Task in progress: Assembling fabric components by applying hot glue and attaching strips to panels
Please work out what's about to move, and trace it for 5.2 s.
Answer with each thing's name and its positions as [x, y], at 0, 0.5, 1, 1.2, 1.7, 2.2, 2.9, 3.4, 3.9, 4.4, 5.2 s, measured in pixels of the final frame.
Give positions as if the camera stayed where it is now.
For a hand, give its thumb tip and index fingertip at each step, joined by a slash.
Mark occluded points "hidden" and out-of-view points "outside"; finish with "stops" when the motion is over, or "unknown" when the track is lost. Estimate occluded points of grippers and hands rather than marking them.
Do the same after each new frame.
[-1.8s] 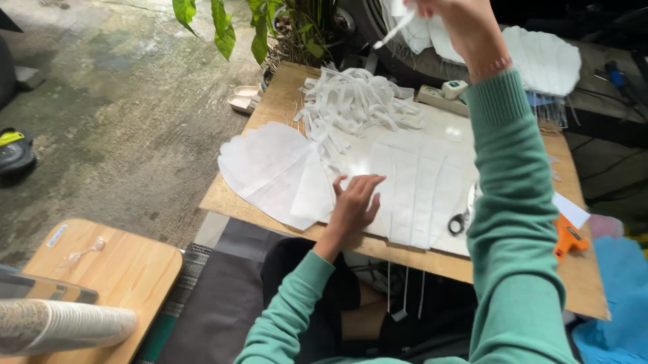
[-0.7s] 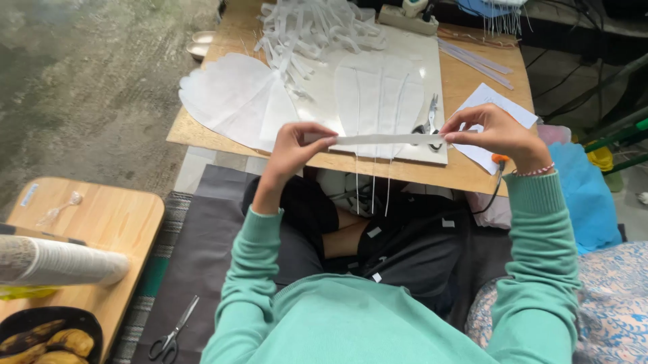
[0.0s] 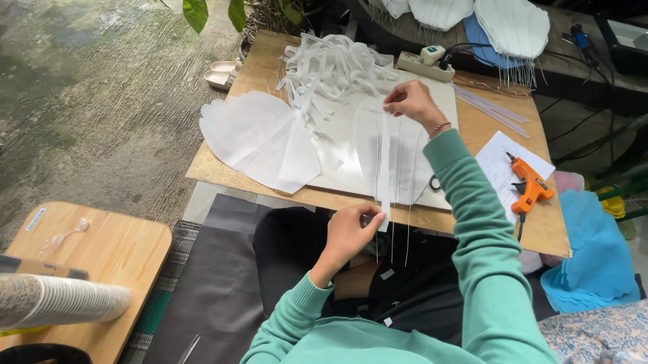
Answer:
white fabric strip: [384, 167] [383, 193] [388, 281] [360, 295] [366, 279] [373, 299] [396, 297] [390, 305] [382, 314] [356, 306] [362, 297]
black-handled scissors: [435, 182] [435, 182] [435, 182] [435, 182] [451, 176] [438, 272] [403, 288] [402, 296] [400, 296] [397, 302] [398, 294]
left hand: [384, 216]/[381, 218] [380, 259]/[375, 256] [394, 255]/[389, 245] [372, 249]/[369, 241] [373, 262]/[368, 255] [389, 265]/[386, 260] [406, 285]/[404, 279] [401, 286]/[400, 281] [396, 287]/[396, 282] [382, 284]/[386, 268] [384, 278]/[388, 261]
right hand: [383, 109]/[385, 101] [383, 118]/[386, 110] [399, 243]/[400, 238] [429, 185]/[434, 181] [451, 189]/[466, 184] [429, 299]/[439, 263] [392, 329]/[396, 288] [394, 329]/[397, 292] [393, 329]/[396, 295] [388, 334]/[393, 299] [391, 330]/[393, 300]

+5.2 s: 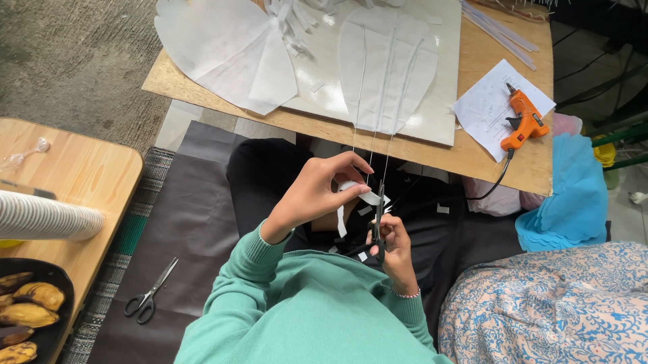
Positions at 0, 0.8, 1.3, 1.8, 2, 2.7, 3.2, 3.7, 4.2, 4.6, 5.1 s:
white fabric strip: [341, 208] [352, 217] [377, 205] [357, 211] [361, 233] [375, 165] [391, 69] [372, 69] stops
black-handled scissors: [380, 214] [455, 131] [450, 126] [444, 124] stops
left hand: [365, 190]/[371, 173] [363, 193]/[364, 191] [371, 199]/[376, 200] [374, 202]/[375, 200] [375, 191]/[377, 187] [381, 159]/[381, 154] [388, 83]/[381, 65] [370, 61]/[362, 43] [366, 64]/[358, 45] stops
right hand: [369, 248]/[375, 221] [449, 147]/[462, 146] [442, 143]/[459, 135] [383, 199]/[381, 203] [379, 186]/[382, 181] [404, 97]/[409, 93] [390, 21]/[392, 14] [366, 20]/[366, 14] [360, 21]/[360, 14] [361, 25]/[368, 12] [361, 26]/[375, 15]

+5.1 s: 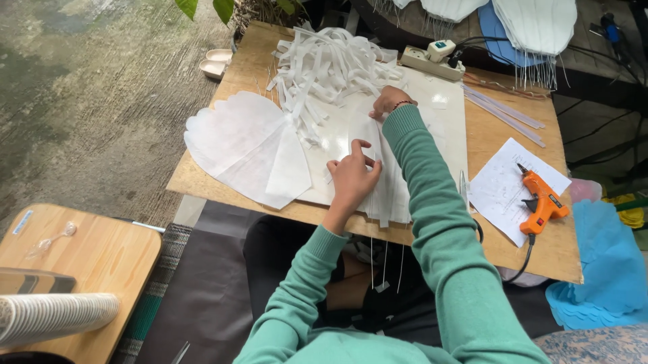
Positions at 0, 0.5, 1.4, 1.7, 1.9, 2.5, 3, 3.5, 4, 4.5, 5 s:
white fabric strip: [383, 164] [374, 168] [355, 96] [361, 115] [361, 115] [361, 115] [361, 115] [361, 115] hidden hidden hidden
orange hot glue gun: [543, 200] [543, 200] [543, 200] [543, 200] [542, 198] [540, 193] [571, 190] [521, 151] [425, 123] [418, 125] [414, 127]
left hand: [378, 165]/[368, 150] [376, 160]/[368, 141] [363, 176]/[361, 149] [354, 185]/[355, 159] [356, 183]/[360, 159] [372, 171]/[367, 142] [372, 167]/[367, 145] [377, 167]/[371, 136] [379, 162]/[372, 126] [380, 164]/[373, 123] [381, 166]/[373, 129]
right hand: [371, 120]/[383, 108] [389, 114]/[388, 99] [355, 62]/[355, 43] [396, 90]/[399, 73] [493, 153]/[507, 149] [533, 204]/[542, 214] [571, 204]/[562, 195] [518, 165]/[520, 145] [423, 134]/[432, 120] [415, 137]/[424, 124] [413, 139]/[421, 126]

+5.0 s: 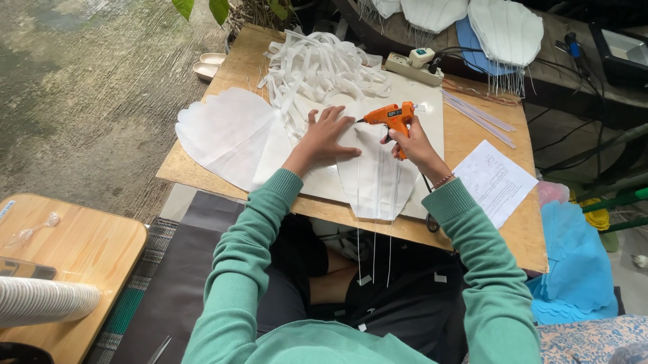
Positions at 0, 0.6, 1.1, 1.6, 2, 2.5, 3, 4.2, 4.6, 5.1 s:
orange hot glue gun: [392, 120] [385, 120] [386, 118] [387, 121] [387, 124] [387, 131] [387, 137] [388, 147] [389, 149] [396, 149]
right hand: [390, 130]/[398, 119] [385, 132]/[392, 121] [387, 132]/[394, 121] [388, 134]/[395, 124] [389, 139]/[396, 127] [389, 146]/[396, 134] [389, 152]/[396, 139] [391, 162]/[397, 147] stops

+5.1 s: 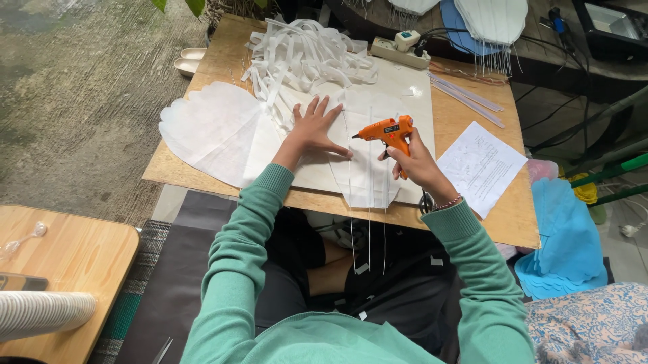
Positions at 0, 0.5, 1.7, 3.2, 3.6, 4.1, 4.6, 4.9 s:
white fabric strip: hidden hidden hidden hidden hidden [339, 99] [355, 91] [366, 83]
orange hot glue gun: [390, 133] [383, 140] [381, 145] [518, 191] [501, 199] stops
left hand: [353, 158]/[342, 108] [352, 161]/[342, 108] [352, 161]/[342, 108] [337, 126]/[344, 102] stops
right hand: [390, 149]/[395, 135] [386, 154]/[391, 139] [385, 163]/[388, 147] [512, 194]/[505, 210] [474, 157]/[485, 158] [335, 94]/[346, 102] [351, 78]/[353, 75] [363, 85]/[367, 77]

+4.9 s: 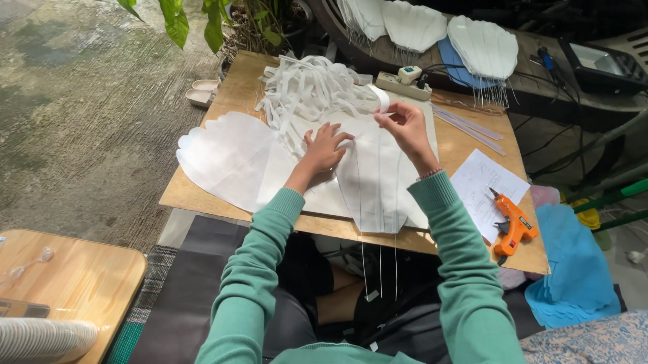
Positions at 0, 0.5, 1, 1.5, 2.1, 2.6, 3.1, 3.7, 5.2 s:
white fabric strip: [374, 113] [378, 166] [367, 181] [363, 184] stops
left hand: [342, 151]/[353, 140] [341, 151]/[353, 140] [343, 152]/[353, 141] [355, 153]/[352, 141] [360, 160]/[352, 141] [363, 173]/[352, 139] [364, 182]/[356, 138] [364, 172]/[355, 137] [351, 172]/[358, 160]
right hand: [372, 115]/[376, 108] [385, 173]/[385, 167] [380, 204]/[374, 198] [376, 208]/[369, 203] [373, 209]/[366, 207] [373, 212]/[367, 210] [387, 162]/[369, 153] [373, 162]/[359, 154] [369, 207]/[369, 195]

